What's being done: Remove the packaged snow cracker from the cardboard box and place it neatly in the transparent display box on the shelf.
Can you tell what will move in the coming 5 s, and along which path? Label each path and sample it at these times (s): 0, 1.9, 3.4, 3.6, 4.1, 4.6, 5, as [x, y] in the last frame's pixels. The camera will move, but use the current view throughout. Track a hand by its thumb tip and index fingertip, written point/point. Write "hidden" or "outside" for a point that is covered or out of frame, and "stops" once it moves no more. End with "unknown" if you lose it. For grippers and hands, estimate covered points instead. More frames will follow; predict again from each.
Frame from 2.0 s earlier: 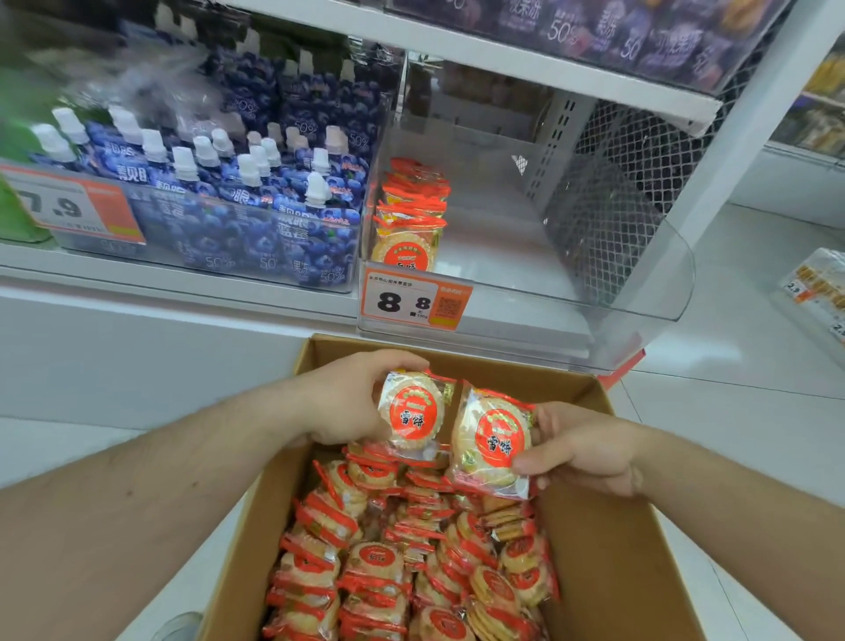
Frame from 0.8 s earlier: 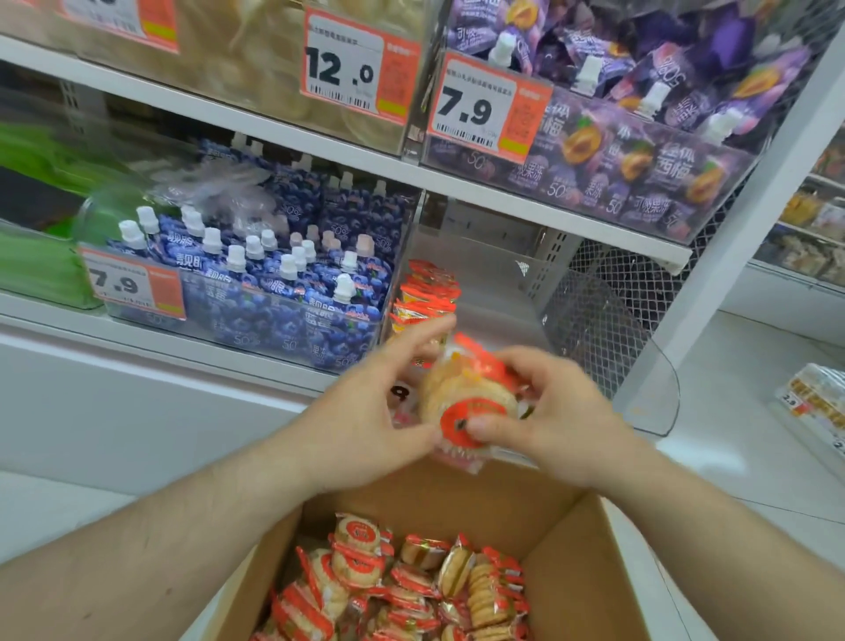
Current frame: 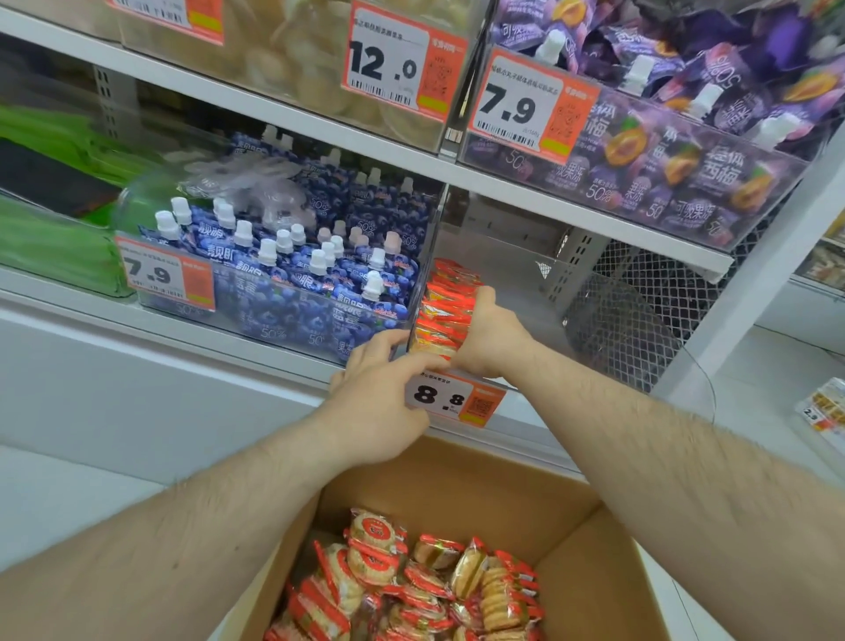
red-trimmed snow cracker packet: [440, 336] [457, 344] [457, 344] [457, 344] hidden hidden hidden
red-trimmed snow cracker packet: [437, 348] [451, 357] [451, 357] [451, 357] [451, 357] hidden hidden
red-trimmed snow cracker packet: hidden [400, 586] [474, 455] [472, 466] [538, 350] [464, 360] [456, 355]
left hand: [425, 406]/[455, 353] [408, 567]/[429, 559] [464, 498]/[493, 401] [445, 492]/[479, 395] [457, 388]/[461, 284] [408, 401]/[421, 339] [429, 355]/[444, 324]
right hand: [437, 357]/[474, 308] [438, 540]/[427, 561] [484, 517]/[478, 483] [513, 505]/[502, 456] [555, 362]/[568, 324] [486, 374]/[476, 342] [471, 344]/[464, 355]

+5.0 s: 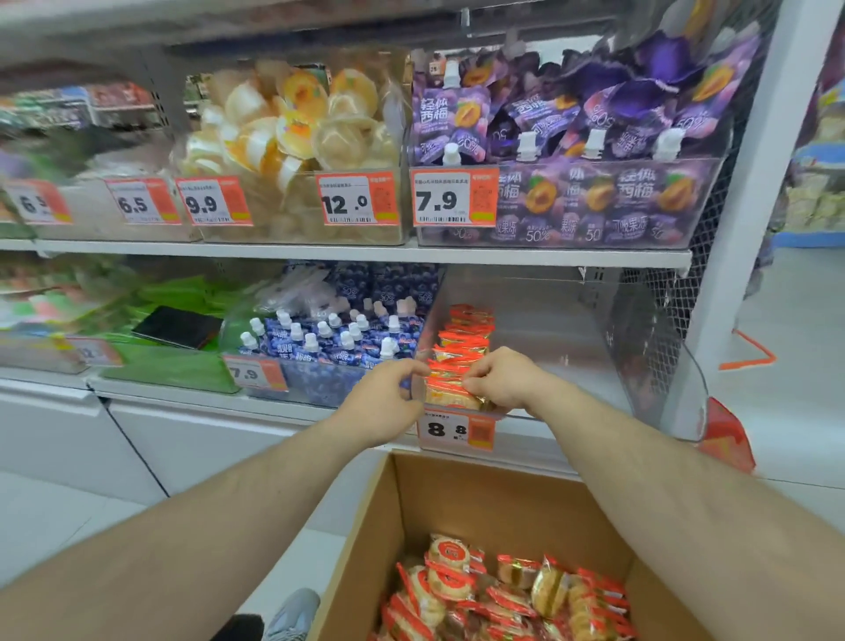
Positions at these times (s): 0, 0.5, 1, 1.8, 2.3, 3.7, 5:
left hand: [423, 399]/[434, 370] [422, 385]/[431, 380] [428, 390]/[433, 385] [425, 390]/[429, 382] [418, 373]/[406, 368] [412, 377]/[428, 359] [464, 538]/[467, 539]
right hand: [463, 382]/[461, 391] [449, 394]/[464, 402] [445, 401]/[460, 417] [446, 403]/[461, 416] [442, 409]/[458, 420] [441, 394]/[465, 407] [514, 589]/[523, 591]

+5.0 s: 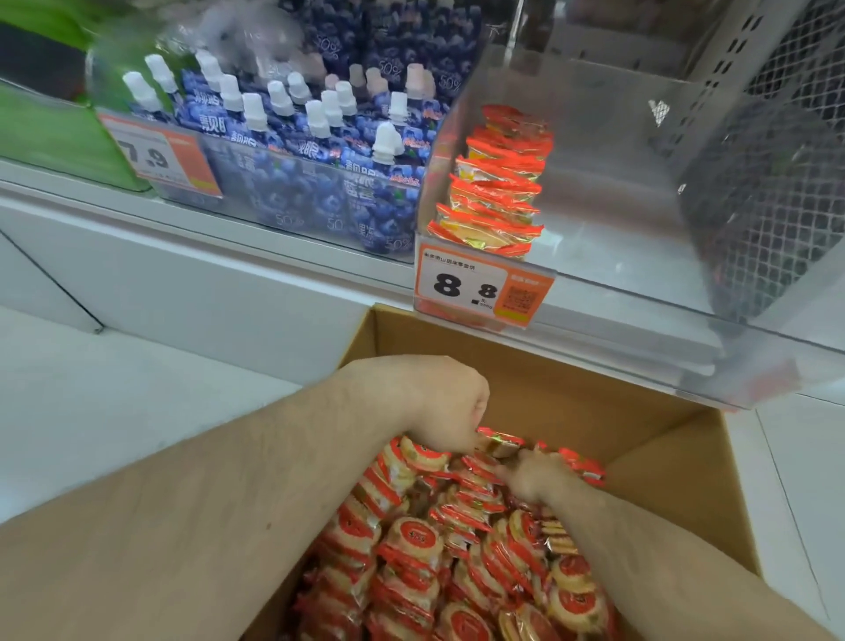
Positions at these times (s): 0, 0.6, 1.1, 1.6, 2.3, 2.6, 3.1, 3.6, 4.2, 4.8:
red-trimmed snow cracker packet: hidden [482, 430] [448, 436] [443, 431] [476, 397] [483, 378] [476, 360] [524, 401] [617, 174] [566, 172]
red-trimmed snow cracker packet: hidden hidden hidden [561, 492] [528, 413] [538, 393] [541, 383] [537, 376] [622, 171] [567, 179]
left hand: [467, 431]/[469, 431] [474, 440]/[485, 378] [429, 438]/[491, 370] [430, 427]/[447, 393] [480, 452]/[509, 414] [488, 434]/[517, 401] [477, 422]/[529, 389] [557, 418]/[586, 380] [481, 207]/[429, 132] [430, 196]/[453, 157]
right hand: [494, 466]/[501, 467] [497, 446]/[507, 421] unknown

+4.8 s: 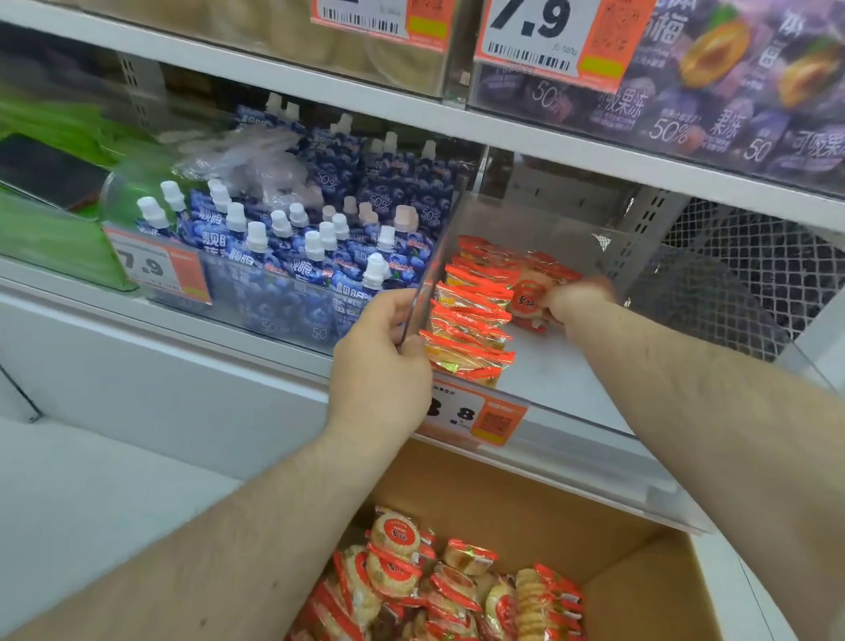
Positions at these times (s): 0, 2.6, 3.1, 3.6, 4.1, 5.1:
red-trimmed snow cracker packet: hidden [406, 597] [413, 614] [423, 566] [460, 541] [492, 496]
red-trimmed snow cracker packet: hidden outside outside outside outside [573, 541]
left hand: [415, 324]/[438, 298] [409, 559]/[459, 511] [408, 560]/[465, 531] [413, 546]/[502, 502] [465, 547]/[454, 514] [481, 488]/[482, 480]
right hand: [535, 300]/[546, 302] [451, 534]/[449, 553] unknown

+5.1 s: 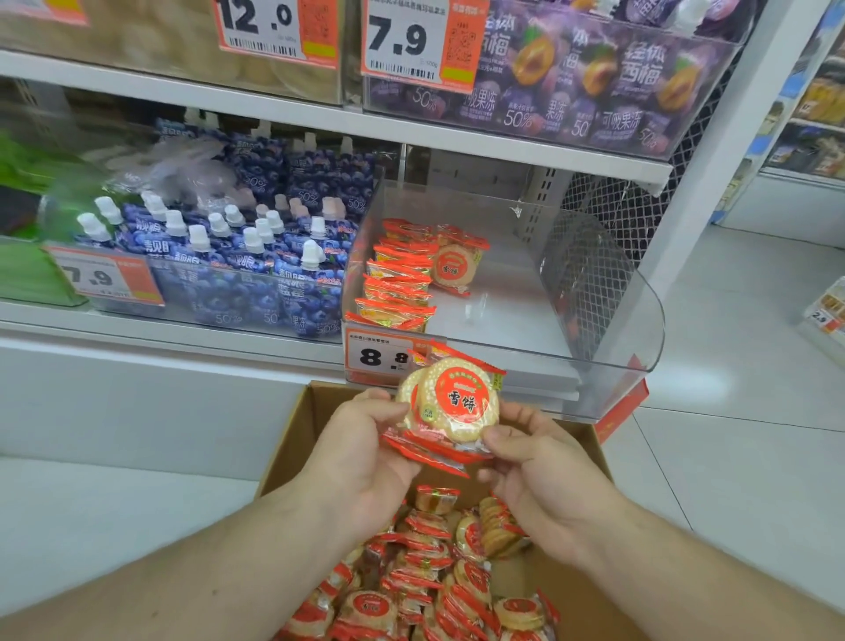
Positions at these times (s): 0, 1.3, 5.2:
red-trimmed snow cracker packet: [422, 407] [489, 274] hidden
red-trimmed snow cracker packet: [458, 399] [494, 272] [454, 282]
left hand: [415, 404]/[413, 396] [411, 345]/[406, 339] [357, 518]/[374, 468]
right hand: [475, 435]/[477, 409] [489, 287]/[503, 260] [435, 551]/[460, 570]

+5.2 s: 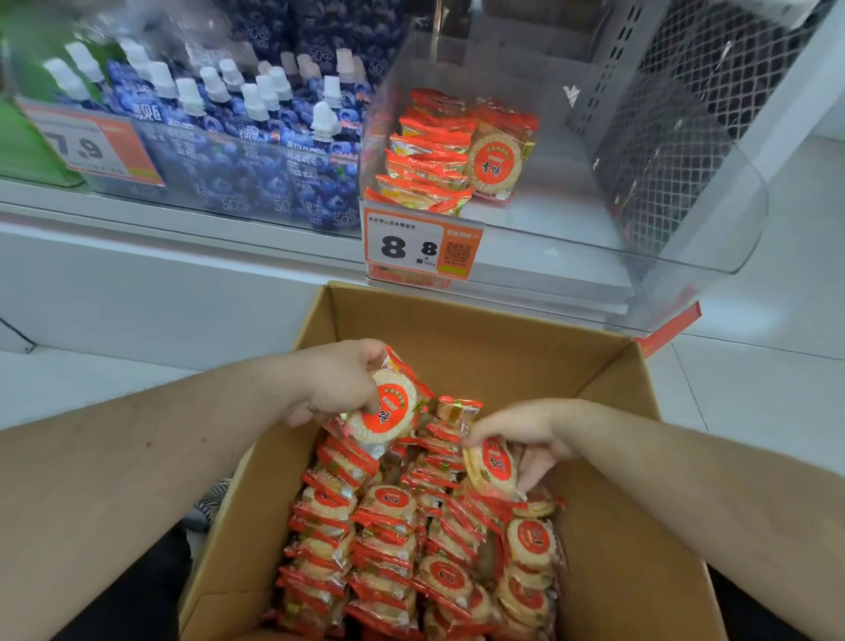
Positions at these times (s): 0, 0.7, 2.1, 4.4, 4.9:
red-trimmed snow cracker packet: [385, 406] [454, 384] [500, 169] hidden hidden
red-trimmed snow cracker packet: [492, 465] [481, 393] [504, 182] [491, 173] [491, 173]
left hand: [378, 417]/[397, 372] [459, 407]/[469, 342] [414, 191]/[381, 169] unknown
right hand: [458, 454]/[482, 473] [436, 359]/[505, 342] [502, 181]/[532, 148] [446, 439]/[434, 436] unknown

